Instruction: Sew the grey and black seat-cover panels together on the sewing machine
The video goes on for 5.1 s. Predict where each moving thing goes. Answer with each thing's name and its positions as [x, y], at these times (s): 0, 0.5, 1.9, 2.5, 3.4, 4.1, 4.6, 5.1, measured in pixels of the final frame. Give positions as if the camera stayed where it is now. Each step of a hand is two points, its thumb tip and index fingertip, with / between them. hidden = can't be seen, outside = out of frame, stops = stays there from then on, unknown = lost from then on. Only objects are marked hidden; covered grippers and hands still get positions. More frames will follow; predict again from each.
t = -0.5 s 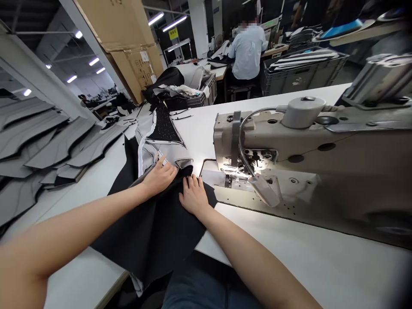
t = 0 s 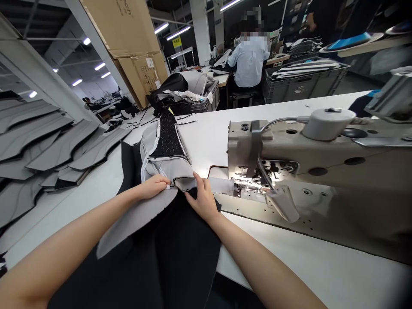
grey and black seat cover: [158, 202] [146, 206] [147, 211] [160, 198] [180, 183] [177, 185] [178, 185] [181, 185]
left hand: [164, 185]/[161, 187] [152, 192]/[151, 194] [164, 191]/[171, 190] [203, 198]/[209, 195] [228, 198]/[234, 198] [222, 200]/[230, 199] [223, 200]/[229, 201] [226, 197]/[234, 198]
right hand: [190, 191]/[194, 174] [188, 189]/[180, 180] [186, 197]/[185, 183] [213, 259]/[196, 239] [227, 220]/[217, 208] [238, 202]/[229, 192] [238, 204]/[231, 194] [236, 219]/[226, 214]

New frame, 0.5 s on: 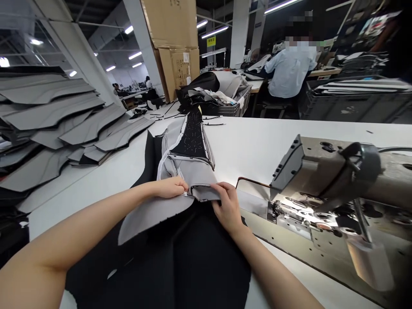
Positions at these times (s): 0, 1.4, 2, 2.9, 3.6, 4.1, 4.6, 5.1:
grey and black seat cover: [171, 206] [171, 212] [187, 202] [211, 189] [205, 190] [205, 191] [210, 192] [213, 194]
left hand: [180, 193]/[178, 194] [194, 196]/[201, 195] [234, 214]/[240, 211] [267, 222]/[271, 222] [255, 221]/[264, 221] [257, 221]/[263, 223] [261, 219]/[269, 221] [267, 222]/[268, 225]
right hand: [218, 199]/[210, 186] [211, 206]/[212, 190] [243, 292]/[223, 260] [260, 246]/[248, 228] [275, 228]/[264, 212] [275, 230]/[265, 215] [275, 251]/[260, 239] [291, 254]/[274, 241]

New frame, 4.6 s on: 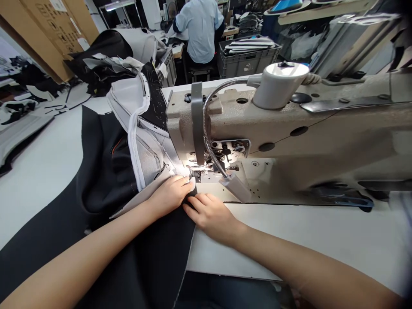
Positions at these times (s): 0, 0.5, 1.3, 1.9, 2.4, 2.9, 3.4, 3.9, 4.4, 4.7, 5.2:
grey and black seat cover: [126, 189] [129, 189] [129, 191] [125, 187] [128, 180] [133, 172] [125, 183] [132, 177] [134, 172] [137, 168] [132, 158]
left hand: [186, 188]/[194, 186] [192, 188]/[195, 189] [194, 184]/[196, 183] [190, 183]/[192, 184] unknown
right hand: [196, 210]/[187, 206] [206, 206]/[195, 202] [206, 206]/[194, 200] [201, 201]/[190, 197] unknown

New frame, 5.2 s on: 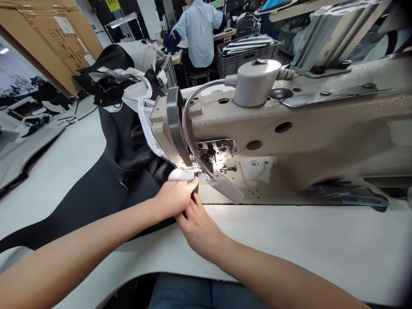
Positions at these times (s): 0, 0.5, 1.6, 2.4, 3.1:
grey and black seat cover: [129, 163] [118, 159] [102, 208] [114, 186] [114, 181]
left hand: [186, 192]/[193, 184] [173, 206]/[186, 194] [111, 304]/[129, 288] [185, 195]/[187, 186] [184, 184]/[184, 189]
right hand: [184, 220]/[172, 206] [182, 218]/[170, 202] [161, 253]/[165, 245] [192, 242]/[173, 227] [195, 220]/[186, 211]

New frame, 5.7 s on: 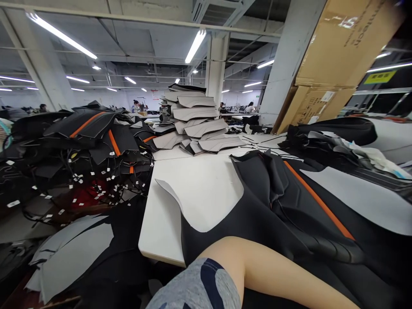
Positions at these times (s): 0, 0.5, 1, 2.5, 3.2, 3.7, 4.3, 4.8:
grey and black seat cover: hidden hidden [311, 238] [338, 251] [363, 251] [352, 244] [340, 235] [301, 255]

